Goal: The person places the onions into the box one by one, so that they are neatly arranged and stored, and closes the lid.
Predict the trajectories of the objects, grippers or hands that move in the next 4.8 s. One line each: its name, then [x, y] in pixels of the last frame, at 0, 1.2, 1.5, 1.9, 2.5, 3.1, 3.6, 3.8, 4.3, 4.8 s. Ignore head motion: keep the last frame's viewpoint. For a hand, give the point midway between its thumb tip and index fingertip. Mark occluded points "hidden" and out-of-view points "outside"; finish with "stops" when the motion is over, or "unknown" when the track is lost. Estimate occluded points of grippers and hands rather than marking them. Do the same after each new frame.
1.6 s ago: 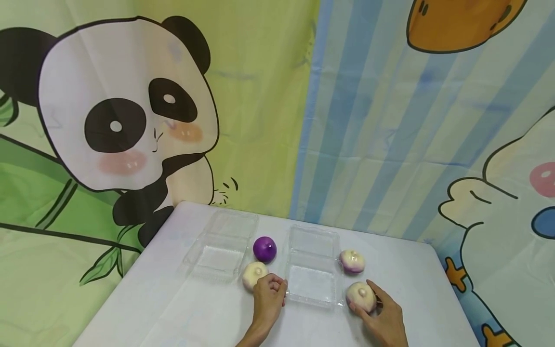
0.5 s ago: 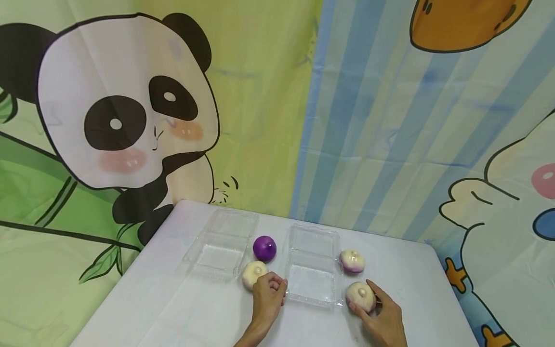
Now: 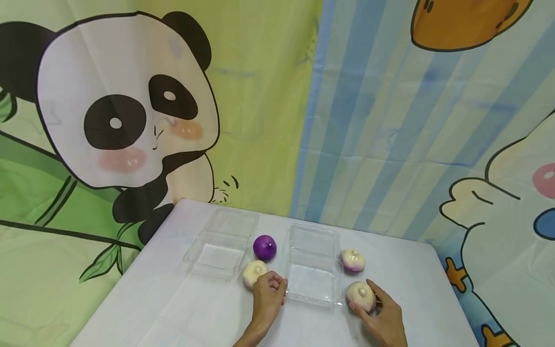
large white and purple onion: [361, 298] [360, 297] [360, 297] [359, 296] [362, 294] [364, 291] [363, 289] [364, 289] [361, 288] [357, 286]

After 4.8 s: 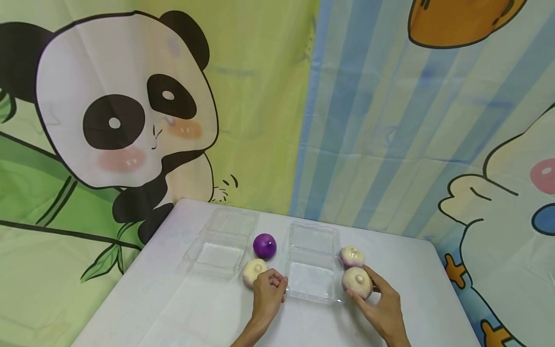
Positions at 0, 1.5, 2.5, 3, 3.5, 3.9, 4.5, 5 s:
large white and purple onion: [356, 283] [341, 278] [328, 275] [314, 276] [309, 275] stops
right hand: [355, 280] [339, 276] [324, 275] [311, 274] [306, 273] stops

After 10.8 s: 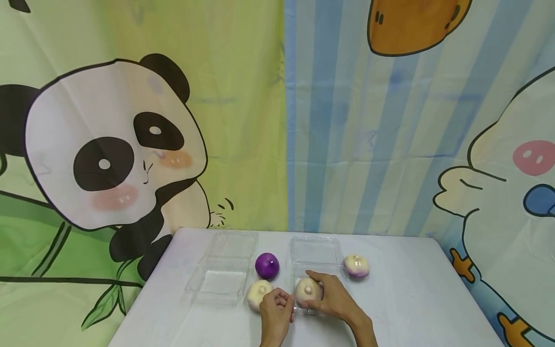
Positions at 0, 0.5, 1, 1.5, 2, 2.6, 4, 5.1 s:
right hand: [301, 289] [302, 288] [306, 285] [308, 284] [310, 281] [316, 278] [333, 271] [345, 266]

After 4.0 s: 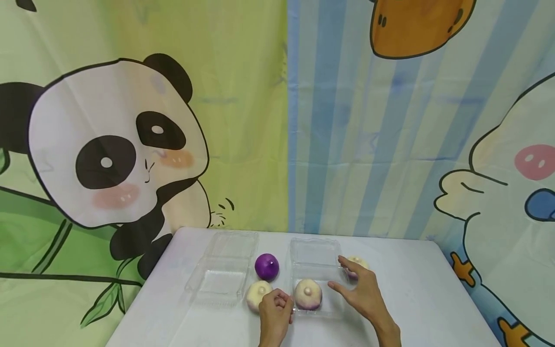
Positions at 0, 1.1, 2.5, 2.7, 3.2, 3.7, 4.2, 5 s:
right hand: [333, 273] [345, 268] [356, 262] [357, 260] [357, 262] [357, 266] stops

